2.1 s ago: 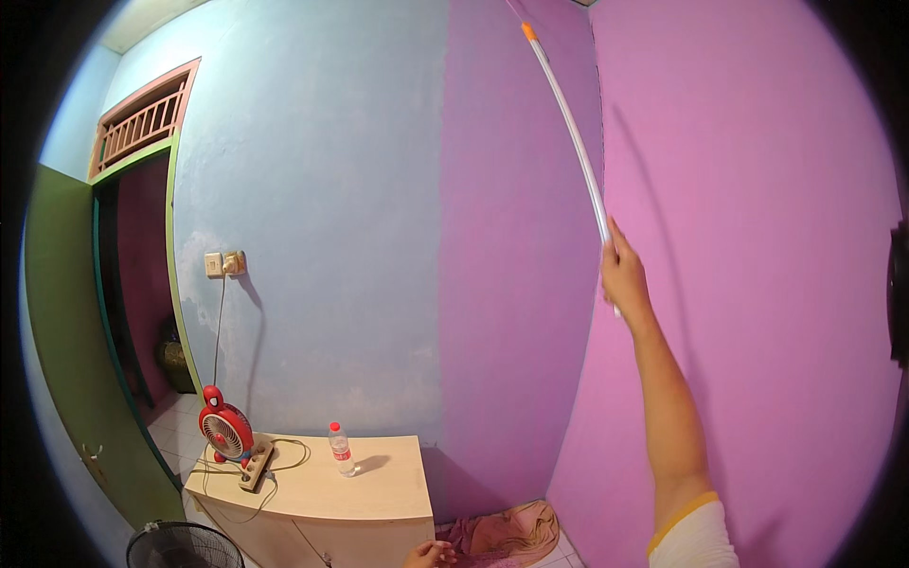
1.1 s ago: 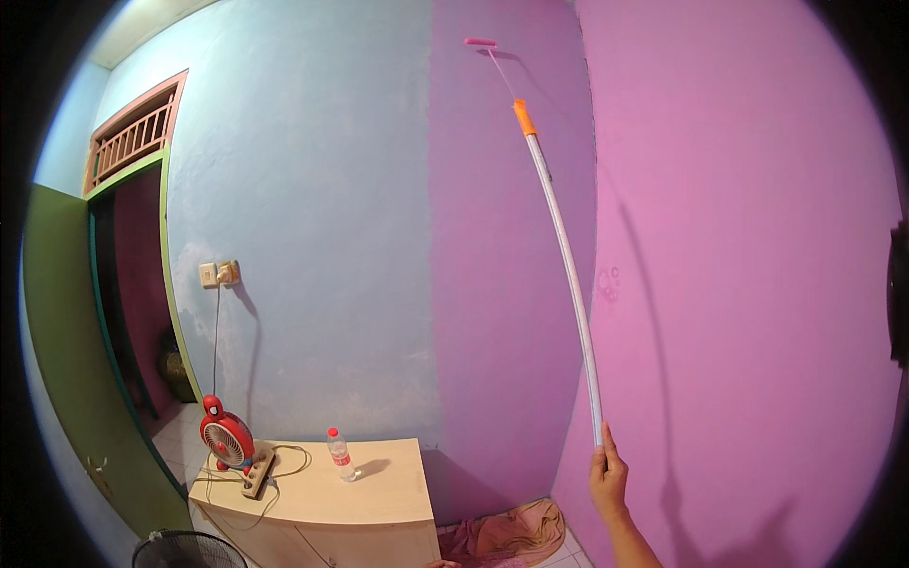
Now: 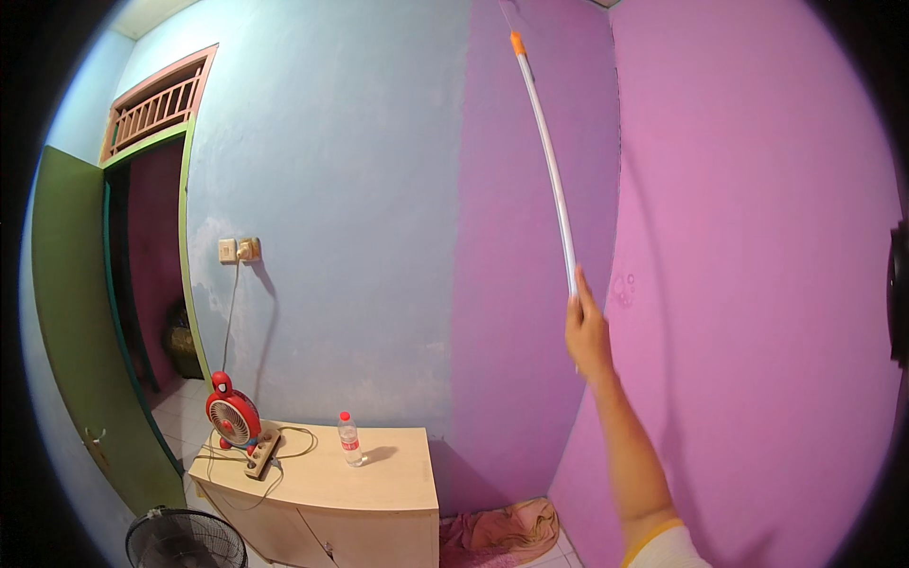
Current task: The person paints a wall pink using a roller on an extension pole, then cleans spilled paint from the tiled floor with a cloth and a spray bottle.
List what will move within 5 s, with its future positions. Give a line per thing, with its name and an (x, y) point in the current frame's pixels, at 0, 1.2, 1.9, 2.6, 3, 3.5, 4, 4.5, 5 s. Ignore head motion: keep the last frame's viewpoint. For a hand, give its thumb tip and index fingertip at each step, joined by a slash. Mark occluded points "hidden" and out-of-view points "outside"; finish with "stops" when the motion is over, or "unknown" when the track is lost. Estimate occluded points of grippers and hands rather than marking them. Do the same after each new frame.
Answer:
paint roller on extension pole: (545, 136) (580, 389) (624, 409) (643, 346) (618, 414) (660, 318) (629, 395) (679, 305) (643, 418)
left hand: outside (605, 526)/(609, 514) (650, 518)/(648, 514) (647, 497)/(638, 490) (597, 566)/(594, 567) outside outside stops
right hand: (576, 298)/(583, 268) outside outside (662, 523)/(657, 525) outside (672, 477)/(665, 484) (656, 562)/(649, 564) (689, 448)/(680, 457) outside

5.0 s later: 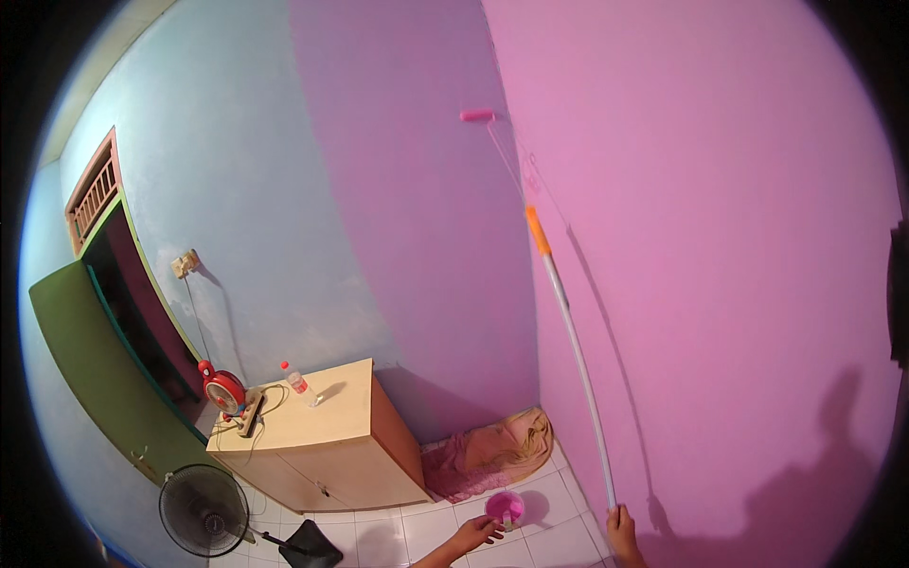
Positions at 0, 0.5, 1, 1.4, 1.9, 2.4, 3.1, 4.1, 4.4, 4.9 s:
paint roller on extension pole: (570, 319) (576, 362) (572, 239) (569, 314) (566, 352) (534, 309) (527, 307) (577, 308) (578, 228) (599, 317)
left hand: (497, 520)/(501, 522) (503, 529)/(507, 531) (517, 529)/(519, 530) (519, 530)/(520, 531) (535, 529)/(536, 530) (514, 535)/(515, 537) (515, 535)/(515, 537) (510, 540)/(508, 544) (507, 539)/(506, 542) (504, 545)/(503, 549)
right hand: (613, 510)/(612, 512) (618, 544)/(619, 549) (628, 425)/(623, 441) (622, 507)/(625, 515) (620, 547)/(621, 552) (595, 514)/(599, 520) (589, 513)/(594, 518) (618, 507)/(618, 519) (623, 410)/(623, 428) (642, 504)/(641, 516)

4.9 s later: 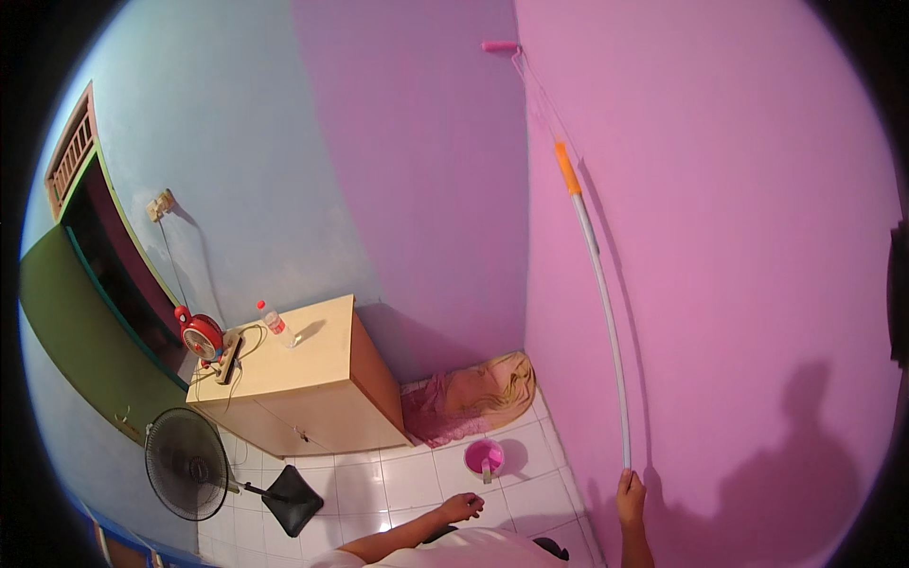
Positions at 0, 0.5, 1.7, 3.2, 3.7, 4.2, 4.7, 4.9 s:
paint roller on extension pole: (598, 267) (585, 387) (569, 439) (571, 463) (571, 447) (578, 435) (611, 423) (621, 413)
left hand: (484, 501)/(482, 504) (499, 501)/(496, 503) (494, 511)/(491, 514) (477, 560)/(478, 560) outside (469, 551)/(470, 553) (492, 547)/(490, 549) (494, 545)/(493, 549)
right hand: (627, 472)/(624, 483) (621, 547)/(622, 555) (622, 561)/outside (630, 558)/(637, 553) (613, 524)/(616, 516) (627, 522)/(631, 512) (672, 556)/(675, 542) (683, 564)/(685, 549)

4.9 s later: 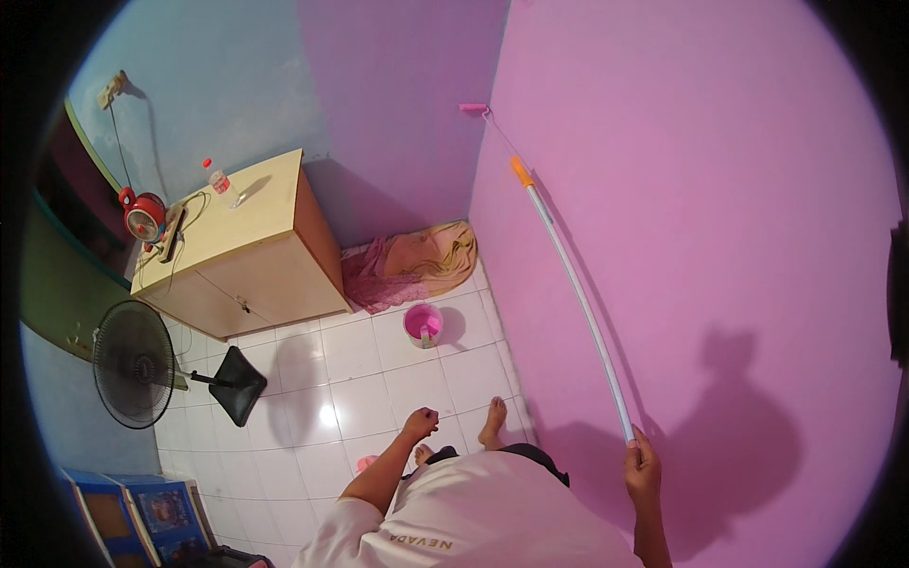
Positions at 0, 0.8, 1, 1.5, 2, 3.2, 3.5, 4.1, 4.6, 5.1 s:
paint roller on extension pole: (572, 270) (519, 300) (517, 297) (526, 293) (559, 267) (421, 336) (426, 313) (434, 298) (462, 343) (444, 366)
left hand: (436, 412)/(435, 418) (418, 423)/(418, 427) (412, 428)/(413, 431) (421, 424)/(422, 429) (440, 418)/(438, 422) (457, 358)/(451, 356) (444, 317)/(452, 325) (482, 354)/(478, 363) (485, 374)/(494, 381) (473, 389)/(474, 383)
right hand: (632, 444)/(634, 429) (567, 388)/(569, 381) (561, 372)/(563, 366) (579, 380)/(580, 372) (632, 433)/(631, 421) (503, 447)/(497, 435) (522, 426)/(517, 424) (504, 371)/(498, 373) (480, 380)/(480, 378) (472, 385)/(473, 381)

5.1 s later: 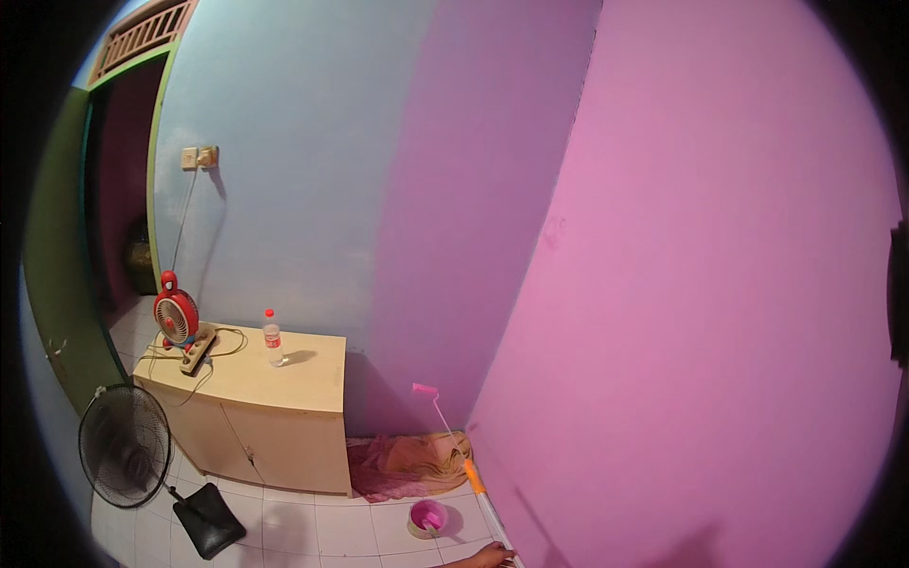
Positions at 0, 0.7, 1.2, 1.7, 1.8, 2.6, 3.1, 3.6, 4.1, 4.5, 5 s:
paint roller on extension pole: (498, 534) (540, 526) (572, 514) (588, 506) (590, 500) (596, 462) (576, 443) (584, 429) (580, 422) (592, 402) (597, 360)
left hand: (517, 552)/(514, 549) (558, 567)/(551, 555) outside/(582, 559) (597, 567)/(590, 554) (595, 565)/(588, 552) (422, 487)/(416, 487) (361, 439)/(355, 435) (350, 436)/(347, 434) (379, 416)/(375, 419) (378, 379)/(376, 382) (361, 348)/(369, 347)
right hand: (537, 537)/(533, 536) outside/(548, 567) outside outside outside (549, 555)/outside (515, 512)/(512, 527) (504, 495)/(498, 506) (490, 487)/(481, 500) (493, 478)/(482, 491) (511, 446)/(502, 457)

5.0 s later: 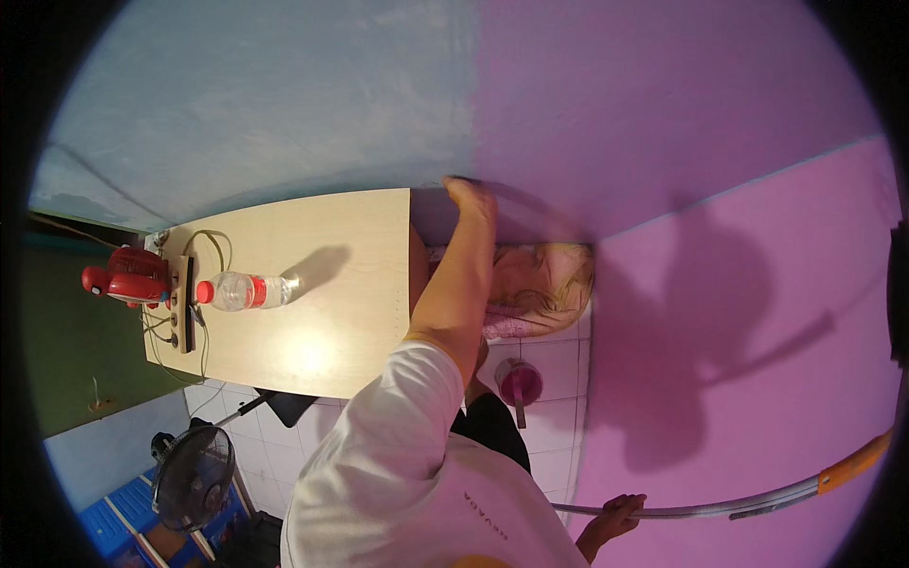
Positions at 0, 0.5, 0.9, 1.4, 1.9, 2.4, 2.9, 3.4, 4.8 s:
paint roller on extension pole: (788, 494) (787, 468) (791, 482) (787, 494) (784, 488) (743, 502) (721, 501) (652, 508) (592, 513)
left hand: (447, 171)/(463, 159) (442, 181)/(438, 177) (446, 189)/(428, 188) (448, 185)/(433, 183) (544, 331)/(547, 324) (461, 368)/(459, 356) (485, 391)/(480, 376) outside outside
right hand: (644, 495)/(626, 508) (644, 485)/(626, 499) (645, 485)/(627, 499) (643, 488)/(626, 499) (634, 485)/(615, 497) (599, 508)/(580, 517) (577, 540)/(574, 534) (539, 563)/(546, 558) (491, 523)/(498, 526)

